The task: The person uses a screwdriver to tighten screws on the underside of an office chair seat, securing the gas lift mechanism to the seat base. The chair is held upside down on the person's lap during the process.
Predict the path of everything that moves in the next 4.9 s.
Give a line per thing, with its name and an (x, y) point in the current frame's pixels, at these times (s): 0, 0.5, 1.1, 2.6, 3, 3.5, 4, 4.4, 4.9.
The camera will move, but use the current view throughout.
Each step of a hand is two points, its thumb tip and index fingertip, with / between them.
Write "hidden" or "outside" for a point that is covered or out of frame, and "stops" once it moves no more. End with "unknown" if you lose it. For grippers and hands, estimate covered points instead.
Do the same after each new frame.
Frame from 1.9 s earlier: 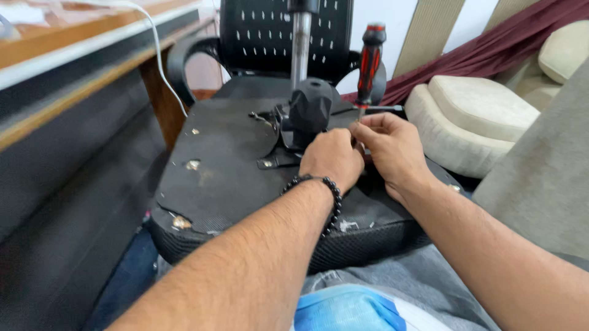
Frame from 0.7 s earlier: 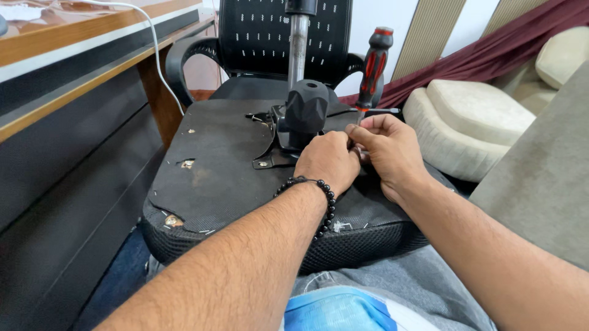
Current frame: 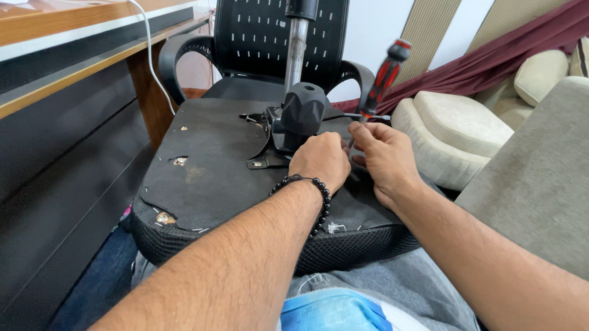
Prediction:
red and black screwdriver: (375, 96) (372, 94) (361, 93) (357, 96) (349, 95) (385, 102) (374, 104) (419, 114) (413, 115)
left hand: (343, 152)/(339, 152) (347, 149)/(342, 151) (354, 155)/(342, 153) (350, 145)/(342, 155) (353, 156)/(341, 158) (345, 152)/(345, 157) (352, 157)/(346, 156) (364, 139)/(340, 154) (319, 87)/(321, 138)
right hand: (353, 124)/(349, 133) (359, 122)/(359, 124) (348, 130)/(348, 131) (348, 128)/(344, 121) (344, 126)/(339, 128) (353, 130)/(357, 130) (350, 122)/(362, 133) (392, 121)/(398, 114) (395, 103)/(388, 123)

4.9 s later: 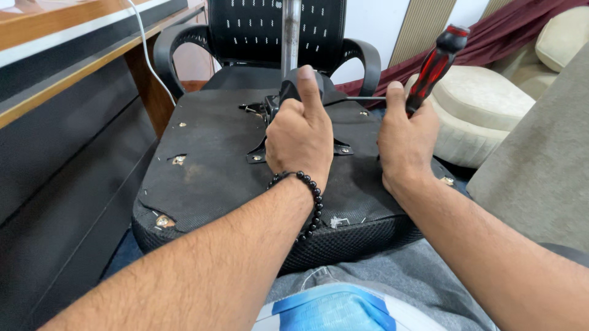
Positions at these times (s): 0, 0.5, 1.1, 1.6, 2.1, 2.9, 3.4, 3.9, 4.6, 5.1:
red and black screwdriver: (417, 97) (372, 105) (366, 100) (359, 90) (358, 97) (370, 124) (379, 127) (378, 132) (378, 128) (386, 135)
black chair seat with gas lift: (283, 168) (278, 168) (279, 167) (287, 164) (273, 167) (283, 178) (286, 171) (290, 173) (296, 169) (297, 171)
left hand: (311, 75)/(319, 128) (324, 113)/(265, 120) (322, 118)/(274, 128) (324, 105)/(270, 106) (300, 112)/(272, 100) (280, 125)/(251, 100) (280, 116)/(261, 101) (271, 112)/(257, 115) (275, 113)/(257, 110) (278, 115)/(256, 115)
right hand: (396, 85)/(390, 107) (356, 101)/(360, 112) (362, 105)/(362, 89) (342, 99)/(358, 97) (342, 106)/(360, 111) (356, 135)/(376, 160) (360, 139)/(364, 156) (358, 137)/(359, 153) (355, 141)/(347, 155) (358, 145)/(349, 158)

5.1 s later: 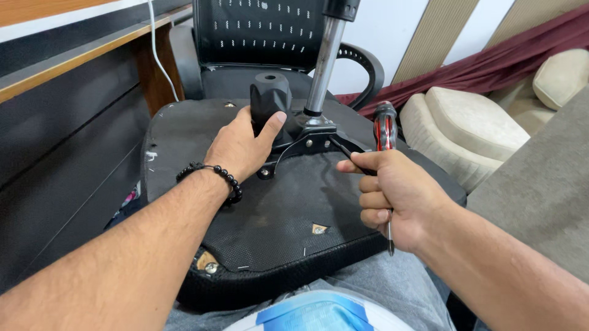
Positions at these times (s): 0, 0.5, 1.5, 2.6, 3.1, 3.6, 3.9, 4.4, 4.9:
red and black screwdriver: (387, 149) (387, 151) (387, 165) (397, 169) (355, 157) (358, 166) (364, 168) (437, 88) (441, 140)
left hand: (280, 116)/(259, 114) (279, 118)/(257, 116) (280, 115)/(258, 115) (290, 122)/(265, 112) (289, 115)/(262, 105) (289, 117)/(268, 112) (290, 119)/(267, 111) (279, 85)/(242, 81) (313, 151)/(317, 130)
right hand: (358, 156)/(347, 168) (357, 157)/(345, 168) (357, 155)/(349, 160) (364, 154)/(349, 163) (330, 133)/(337, 141) (330, 135)/(339, 146) (335, 132)/(332, 148) (422, 65)/(395, 110) (402, 123)/(401, 126)

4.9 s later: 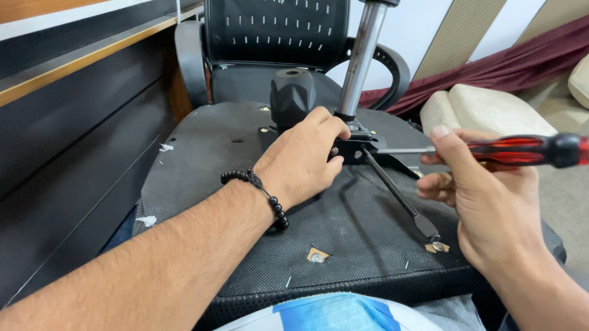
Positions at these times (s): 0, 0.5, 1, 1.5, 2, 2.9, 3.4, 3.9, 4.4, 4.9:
red and black screwdriver: (488, 151) (432, 156) (423, 127) (423, 127) (426, 132) (428, 131) (425, 132) (419, 135) (414, 131) (418, 138)
left hand: (341, 159)/(344, 137) (337, 155)/(333, 140) (348, 151)/(342, 146) (346, 151)/(335, 144) (351, 161)/(333, 155) (351, 147)/(341, 138) (357, 148)/(342, 148) (359, 149)/(341, 149) (349, 133)/(342, 129) (353, 146)/(345, 142)
right hand: (443, 132)/(439, 133) (388, 159)/(397, 150) (375, 121)/(379, 122) (380, 112)/(383, 125) (412, 114)/(411, 108) (474, 95)/(463, 105) (457, 102)/(463, 100) (441, 112)/(443, 106) (439, 110)/(449, 101) (450, 111)/(444, 112)

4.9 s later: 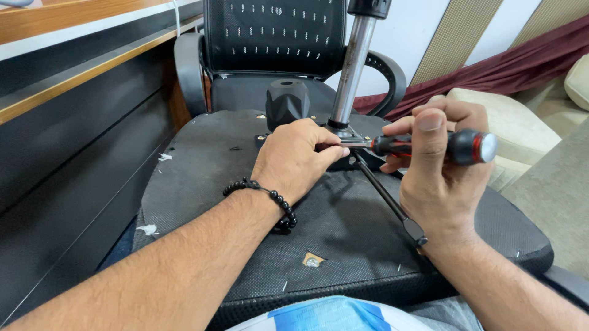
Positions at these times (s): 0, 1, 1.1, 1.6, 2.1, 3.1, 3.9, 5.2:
red and black screwdriver: (403, 145) (404, 149) (402, 150) (411, 139) (411, 117) (393, 129) (385, 139) (399, 136)
left hand: (344, 153)/(337, 149) (333, 159)/(331, 148) (335, 159)/(329, 150) (342, 156)/(337, 152) (343, 156)/(335, 151) (355, 164)/(341, 143) (352, 168)/(346, 168) (349, 172)/(344, 162)
right hand: (429, 120)/(428, 120) (431, 122)/(412, 134) (421, 125)/(407, 134) (408, 122)/(437, 107) (418, 121)/(443, 91) (366, 140)/(382, 129) (398, 125)/(433, 76) (377, 132)/(397, 117)

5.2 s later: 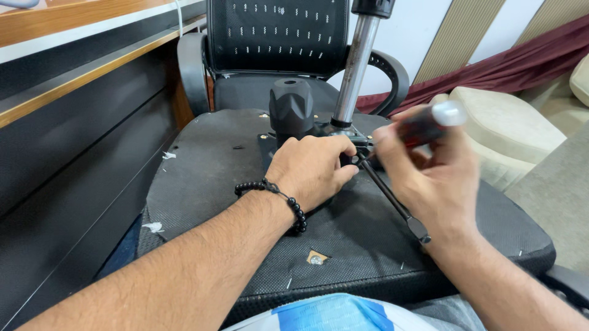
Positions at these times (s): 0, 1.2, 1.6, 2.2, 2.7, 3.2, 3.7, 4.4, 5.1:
red and black screwdriver: (403, 134) (386, 140) (390, 142) (388, 141) (387, 140) (390, 143) (387, 145) (389, 142) (393, 143)
left hand: (353, 171)/(347, 161) (358, 163)/(352, 159) (355, 157)/(357, 158) (367, 176)/(348, 168) (364, 170)/(357, 165) (377, 170)/(360, 170) (375, 169)/(360, 170) (379, 170)/(355, 167) (379, 172)/(361, 170)
right hand: (381, 131)/(401, 115) (364, 143)/(384, 133) (372, 154)/(371, 129) (359, 149)/(380, 138) (367, 150)/(381, 124) (383, 158)/(382, 128) (385, 157)/(389, 120) (356, 128)/(398, 130) (368, 151)/(393, 141)

